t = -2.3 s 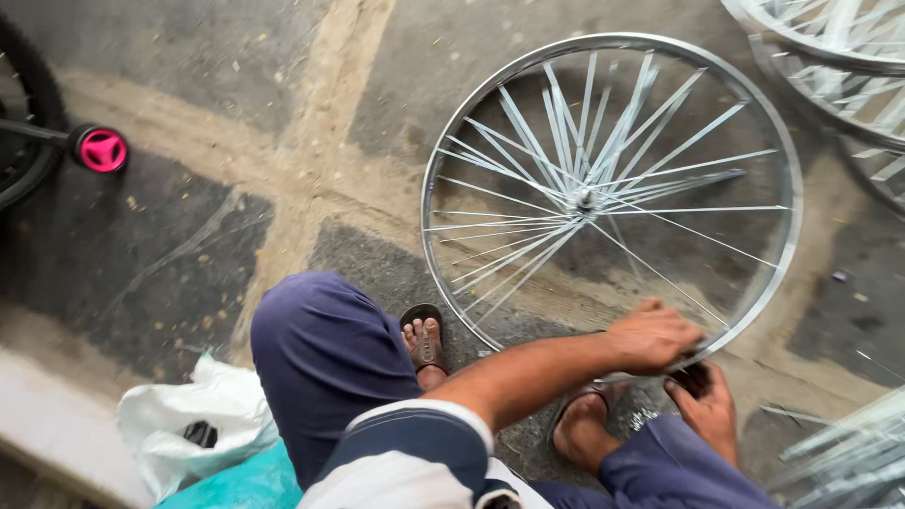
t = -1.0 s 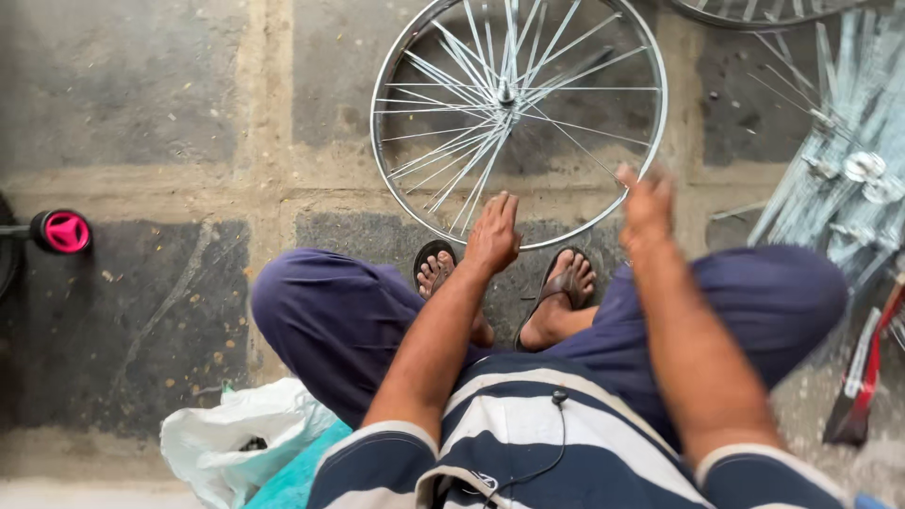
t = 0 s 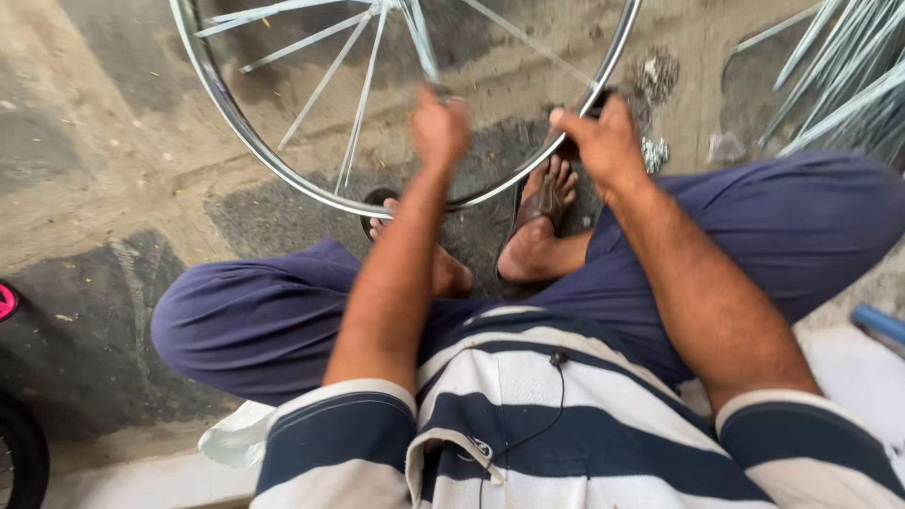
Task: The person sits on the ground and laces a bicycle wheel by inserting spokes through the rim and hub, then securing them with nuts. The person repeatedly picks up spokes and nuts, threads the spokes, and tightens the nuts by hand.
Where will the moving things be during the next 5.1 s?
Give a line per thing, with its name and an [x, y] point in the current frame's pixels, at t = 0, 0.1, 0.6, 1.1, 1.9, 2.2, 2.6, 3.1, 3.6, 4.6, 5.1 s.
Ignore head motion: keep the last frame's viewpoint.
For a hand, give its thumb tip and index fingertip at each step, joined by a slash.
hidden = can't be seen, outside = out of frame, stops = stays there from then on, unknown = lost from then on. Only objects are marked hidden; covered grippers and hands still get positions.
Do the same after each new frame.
silver spoked bicycle wheel: [399, 35] [398, 25] [392, 16] [387, 2] [360, 12] [371, 12] [353, 27] [354, 53] [361, 48] [372, 49] [354, 42]
left hand: [460, 101]/[443, 92] [514, 86]/[493, 76] [347, 118]/[326, 100] [381, 108]/[372, 114] [365, 31]/[378, 30] [344, 14]/[347, 3] [327, 46]/[334, 32] [328, 109]/[345, 109] [436, 153]/[437, 159] [499, 139]/[495, 139] [503, 154]/[502, 154]
right hand: [559, 120]/[572, 119] [549, 127]/[557, 122] [560, 125]/[573, 114] [548, 138]/[593, 96] [486, 217]/[465, 181] [484, 222]/[468, 184] [488, 220]/[468, 186] [500, 218]/[475, 184] [498, 215]/[479, 183] [498, 217]/[494, 208] [851, 16]/outside

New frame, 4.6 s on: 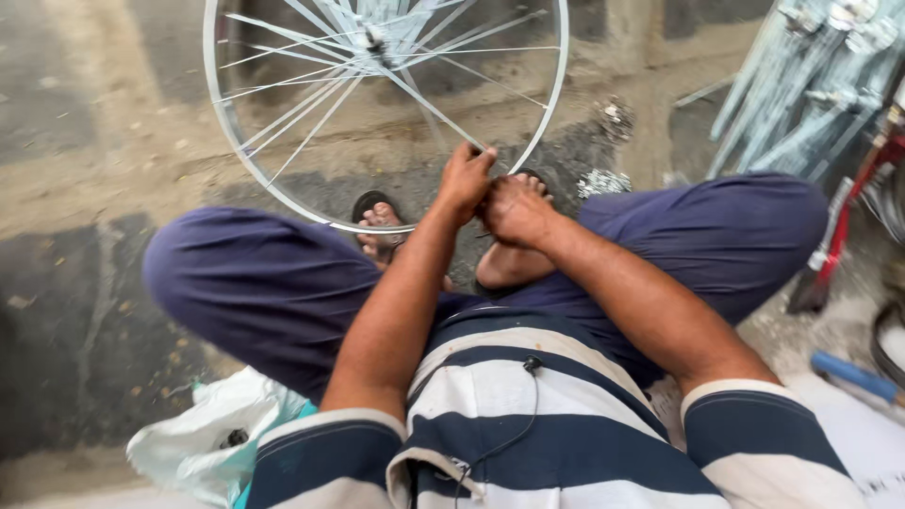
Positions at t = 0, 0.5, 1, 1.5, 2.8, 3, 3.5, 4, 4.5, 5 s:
silver spoked bicycle wheel: [382, 59] [363, 61] [360, 99] [370, 137] [376, 155] stops
left hand: [489, 154]/[485, 156] [493, 167]/[492, 168] stops
right hand: [487, 224]/[484, 216] [787, 54]/[805, 29] [599, 155]/[605, 149] [594, 159]/[595, 154] [587, 179]/[586, 172] [586, 178]/[586, 172] [591, 189]/[583, 185] [605, 162]/[610, 155] [598, 159]/[599, 153] [582, 184]/[575, 183]

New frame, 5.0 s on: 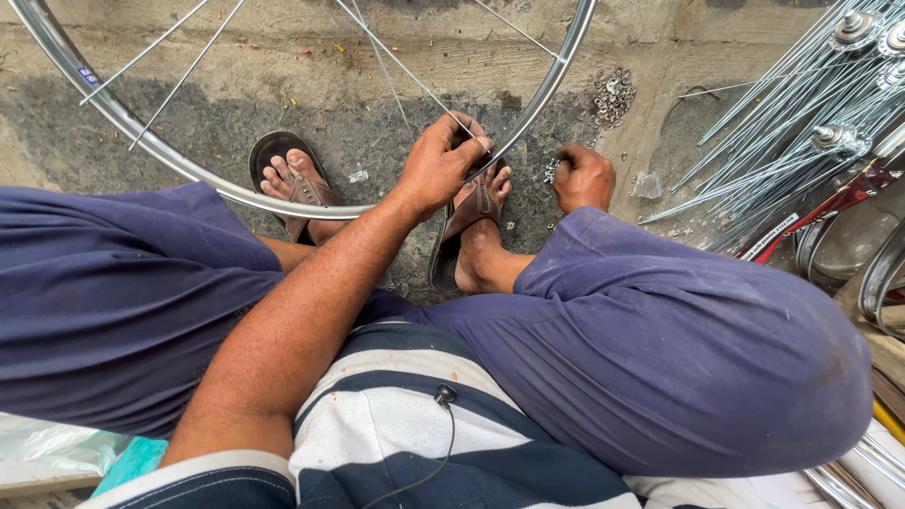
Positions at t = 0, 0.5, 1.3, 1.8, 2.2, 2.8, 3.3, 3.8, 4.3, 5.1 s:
small silver spoke nut: hidden hidden [555, 155] [549, 162] [536, 154] [534, 146] [535, 142] [533, 142] hidden hidden
left hand: [483, 144]/[479, 138] [483, 145]/[479, 138] [496, 127]/[493, 125] [515, 118]/[518, 119] [516, 119]/[517, 119] [512, 118]/[516, 118] [513, 119]/[515, 120] [511, 120]/[516, 123] [508, 117]/[514, 121] [513, 130]/[505, 126]
right hand: [568, 162]/[560, 157] [557, 159]/[558, 158] [565, 155]/[560, 142] [554, 169]/[560, 150] [549, 156]/[547, 141] [538, 151]/[542, 136] [535, 140]/[555, 134] [536, 139]/[563, 131] [531, 131]/[556, 114] [604, 133]/[610, 127]

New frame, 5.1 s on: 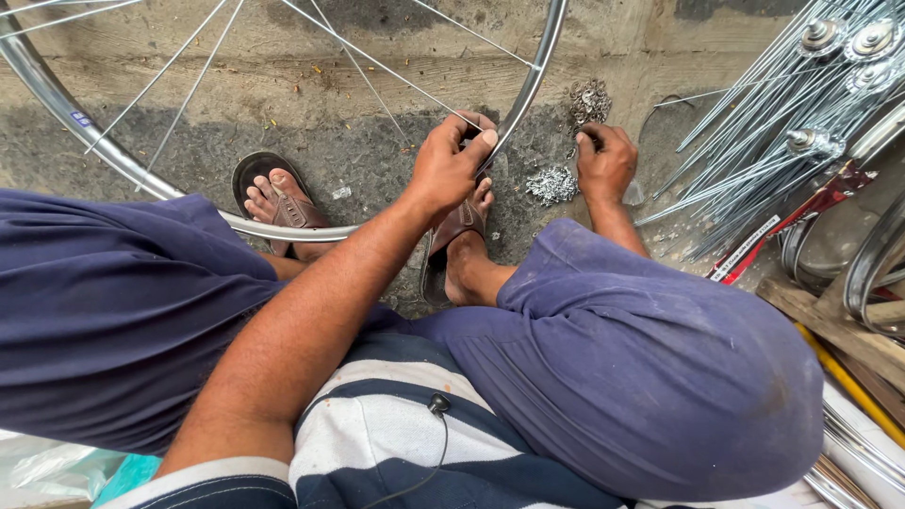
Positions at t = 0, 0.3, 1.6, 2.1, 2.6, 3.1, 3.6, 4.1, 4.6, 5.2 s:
silver spoked bicycle wheel: [283, 78] [286, 79] [283, 82] [286, 95] [300, 98] [303, 98] [311, 104] [314, 113] [317, 114] [312, 128]
small silver spoke nut: hidden hidden hidden hidden hidden [538, 165] [510, 152] [510, 148] [513, 149] hidden
left hand: [494, 133]/[487, 130] [496, 137]/[491, 133] [489, 132]/[477, 137] [487, 137]/[475, 148] [471, 154]/[476, 134] [469, 137]/[469, 146] [490, 125]/[486, 123] [492, 122]/[489, 126] [495, 125]/[493, 130] [499, 124]/[484, 137]
right hand: [582, 135]/[588, 129] [579, 134]/[587, 134] [574, 152]/[577, 146] [556, 154]/[551, 151] [550, 164]/[547, 160] [549, 164]/[551, 152] [518, 155]/[520, 141] [510, 144]/[535, 128] [511, 144]/[539, 125] [536, 135]/[549, 124]

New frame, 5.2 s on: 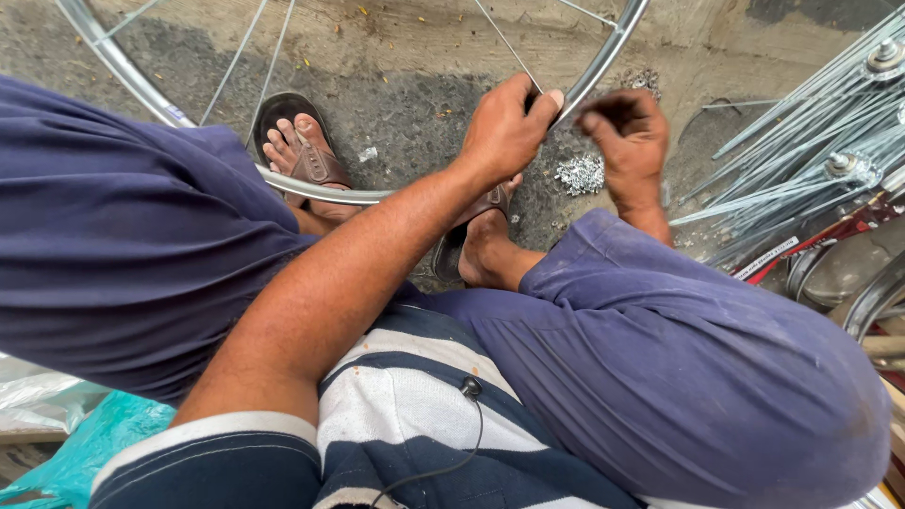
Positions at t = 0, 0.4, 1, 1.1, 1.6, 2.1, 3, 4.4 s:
silver spoked bicycle wheel: [353, 68] [365, 40] [385, 3] [384, 4] outside outside outside [401, 27]
left hand: [550, 100]/[529, 112] [562, 105]/[552, 98] [552, 106]/[546, 96] [551, 104]/[538, 102] [549, 111]/[544, 108] [555, 108]/[546, 98] [555, 95]/[542, 101] [589, 132]/[592, 116]
right hand: [585, 119]/[600, 110] [566, 184]/[575, 165] [599, 173]/[602, 165] [608, 170]/[613, 161] [627, 136]/[636, 131] [633, 135]/[639, 132] [625, 142]/[627, 144] [598, 139]/[604, 132]

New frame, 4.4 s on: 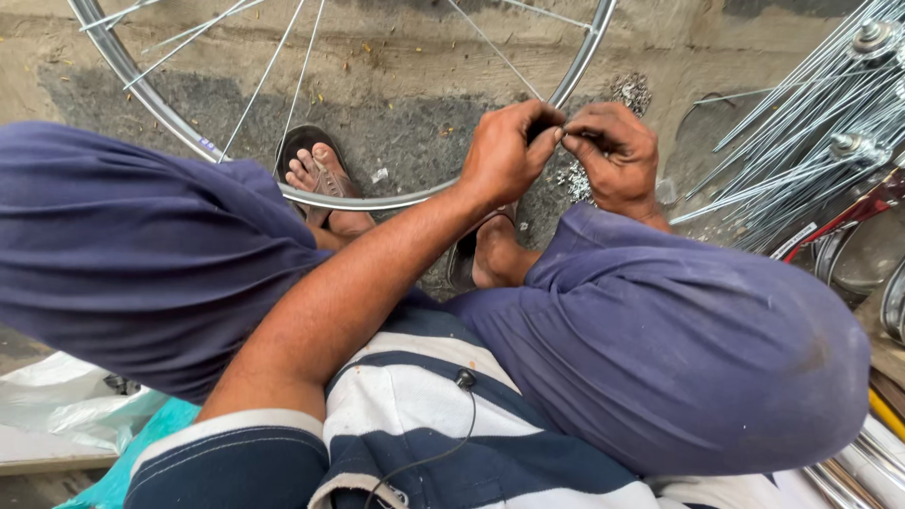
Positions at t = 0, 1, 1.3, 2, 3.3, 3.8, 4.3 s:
silver spoked bicycle wheel: [346, 68] outside outside outside outside [419, 85] [403, 37]
left hand: [557, 132]/[557, 117] [581, 153]/[584, 133] [533, 57]/[533, 32] [320, 3]/[322, 3] outside unknown
right hand: [567, 138]/[570, 130] outside outside [523, 138]/[521, 123] [521, 132]/[520, 121] [520, 121]/[521, 108] [520, 118]/[519, 106]

